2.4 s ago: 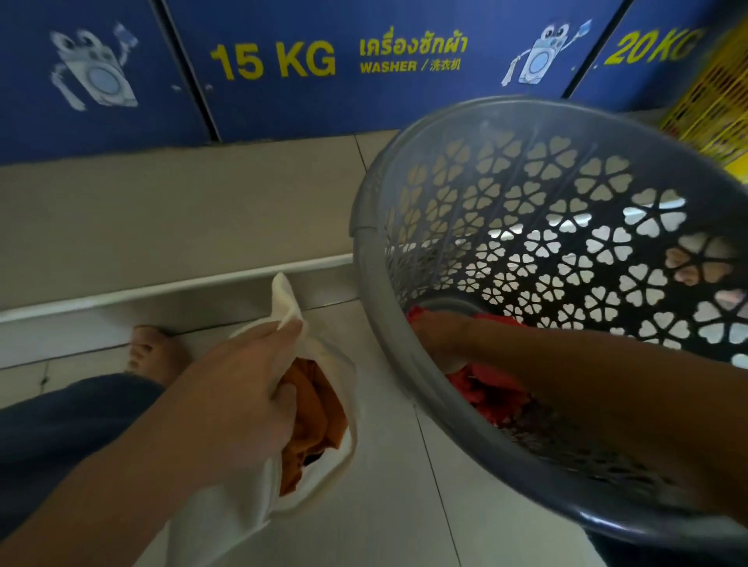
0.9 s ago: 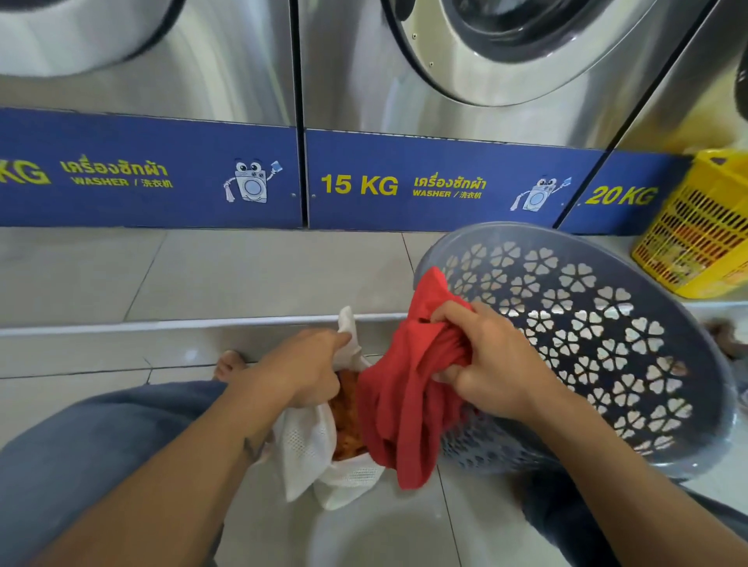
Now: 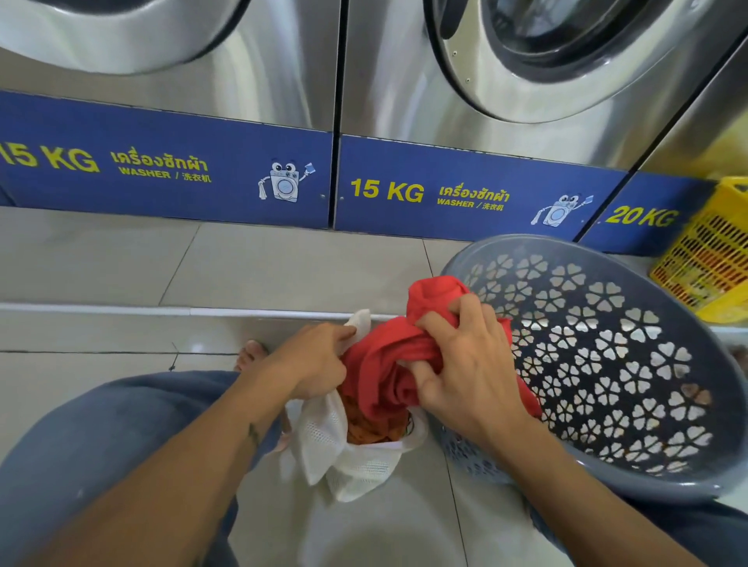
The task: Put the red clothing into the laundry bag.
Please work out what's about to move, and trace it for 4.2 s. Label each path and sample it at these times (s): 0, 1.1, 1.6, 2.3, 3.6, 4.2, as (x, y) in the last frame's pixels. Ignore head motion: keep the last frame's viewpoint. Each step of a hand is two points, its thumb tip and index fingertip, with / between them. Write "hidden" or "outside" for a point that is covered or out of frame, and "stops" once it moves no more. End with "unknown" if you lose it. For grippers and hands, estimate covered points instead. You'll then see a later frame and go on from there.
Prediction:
red garment: (403, 351) (405, 361) (434, 347) (413, 373) (337, 419) (339, 423)
white mesh laundry bag: (345, 450) (348, 447) (354, 440) (325, 444) (289, 435) (293, 441)
left hand: (334, 366)/(358, 325) (342, 362)/(365, 324) (343, 361)/(367, 325) (319, 359)/(343, 331) (290, 368)/(317, 330) (302, 366)/(324, 337)
right hand: (414, 364)/(422, 334) (474, 356)/(444, 319) (500, 299)/(512, 292) (449, 360)/(450, 313) (329, 444)/(296, 419) (340, 410)/(342, 386)

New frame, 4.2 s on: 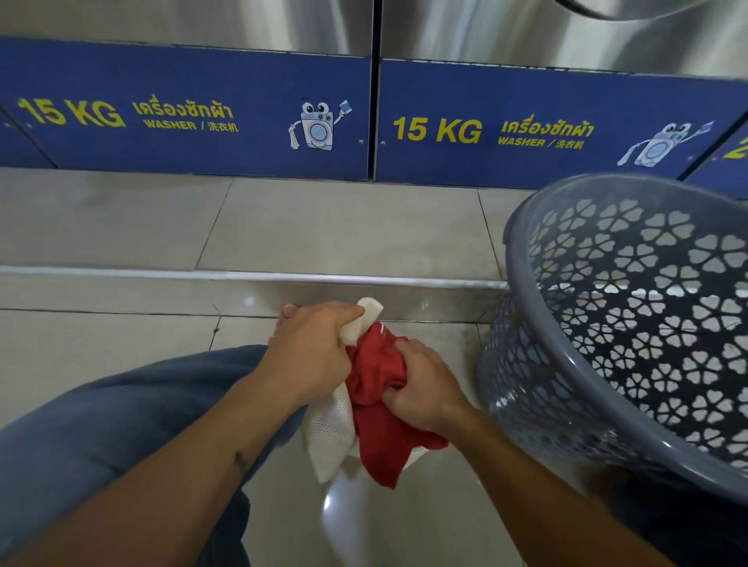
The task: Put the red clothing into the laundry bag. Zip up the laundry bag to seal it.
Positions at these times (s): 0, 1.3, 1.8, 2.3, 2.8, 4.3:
red garment: (383, 403) (313, 428) (319, 412) (327, 409) (368, 436) (361, 566)
white mesh laundry bag: (333, 427) (326, 428) (340, 436) (337, 434) (373, 434) (360, 441)
left hand: (341, 345)/(365, 310) (327, 335)/(354, 302) (328, 342)/(355, 330) (316, 329)/(341, 298) (353, 338)/(384, 318) (341, 372)/(381, 349)
right hand: (385, 390)/(387, 362) (362, 454)/(353, 398) (372, 399)/(350, 355) (375, 404)/(352, 366) (427, 403)/(422, 345) (401, 345)/(374, 331)

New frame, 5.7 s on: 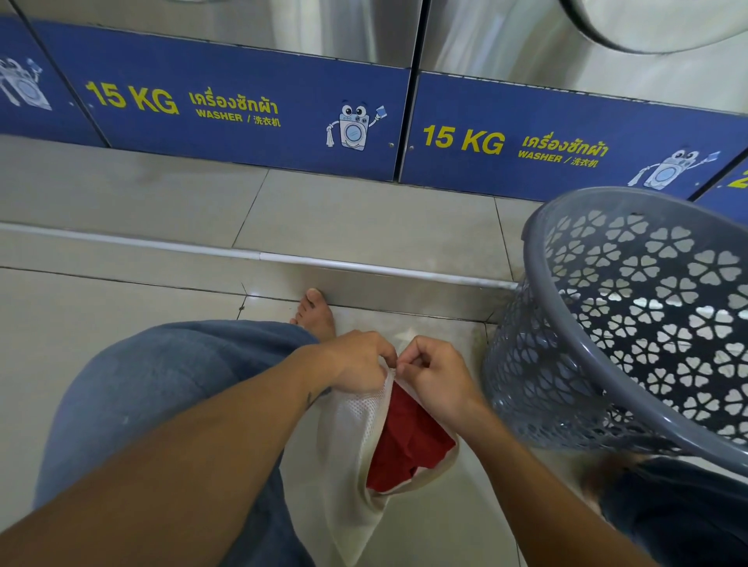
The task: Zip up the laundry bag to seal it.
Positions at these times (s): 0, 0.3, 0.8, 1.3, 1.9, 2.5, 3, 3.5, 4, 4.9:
white mesh laundry bag: (365, 450) (366, 450) (373, 431) (381, 446) (370, 436) (396, 418) (403, 428) (388, 416) stops
left hand: (382, 373)/(403, 372) (393, 371)/(402, 371) (368, 341)/(375, 343) (415, 382)/(425, 372) (394, 356)/(394, 358) (374, 328)/(380, 332) (418, 376)/(425, 366) (393, 349)/(397, 355) (409, 353)/(413, 361) (399, 367)/(406, 363)
right hand: (400, 368)/(399, 372) (411, 376)/(408, 380) (436, 392)/(434, 394) (441, 380)/(438, 381) (426, 388)/(419, 377) (439, 393)/(449, 377) (440, 370)/(452, 357) (429, 400)/(433, 386) (433, 403)/(434, 391) (400, 414)/(395, 416)

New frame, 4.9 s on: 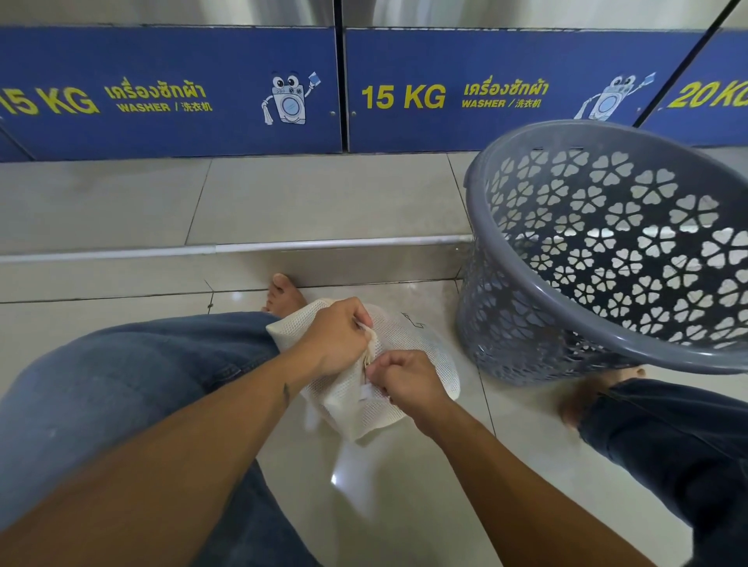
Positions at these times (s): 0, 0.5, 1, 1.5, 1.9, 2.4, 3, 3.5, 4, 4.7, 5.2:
white mesh laundry bag: (360, 376) (360, 375) (360, 371) (366, 378) (360, 379) (355, 378) (354, 374) (354, 373) (354, 365) (370, 350) (374, 350)
left hand: (364, 332)/(370, 327) (385, 341)/(377, 325) (375, 360)/(383, 320) (375, 365)/(395, 325) (387, 340)/(395, 340) (376, 339)/(383, 341) (373, 334)/(379, 336) (369, 334)/(376, 336) (363, 329)/(371, 330) (355, 314)/(363, 315) (375, 328)/(374, 318)
right hand: (371, 376)/(365, 379) (375, 374)/(371, 378) (383, 366)/(378, 367) (385, 366)/(380, 367) (374, 381)/(368, 380) (366, 380)/(367, 385) (368, 372)/(370, 365) (364, 388)/(365, 366) (355, 397)/(361, 372) (369, 392)/(366, 396) (357, 384)/(366, 386)

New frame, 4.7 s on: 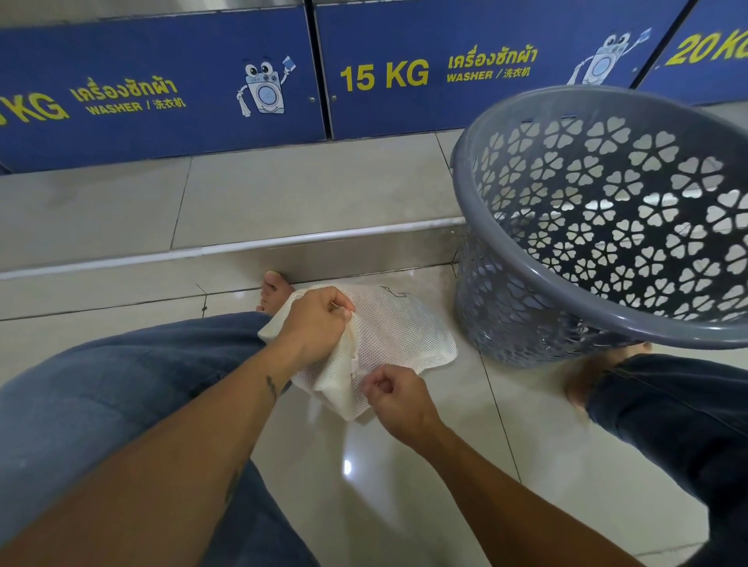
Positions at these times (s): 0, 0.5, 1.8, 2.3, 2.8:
white mesh laundry bag: (365, 345) (368, 344) (369, 360) (359, 292) (313, 163)
left hand: (346, 309)/(354, 309) (368, 322)/(366, 311) (359, 385)/(343, 326) (324, 313)/(324, 253) (279, 163)/(270, 106)
right hand: (367, 388)/(364, 392) (353, 380)/(362, 382) (383, 357)/(399, 310) (380, 275)/(412, 219) (330, 133)/(362, 105)

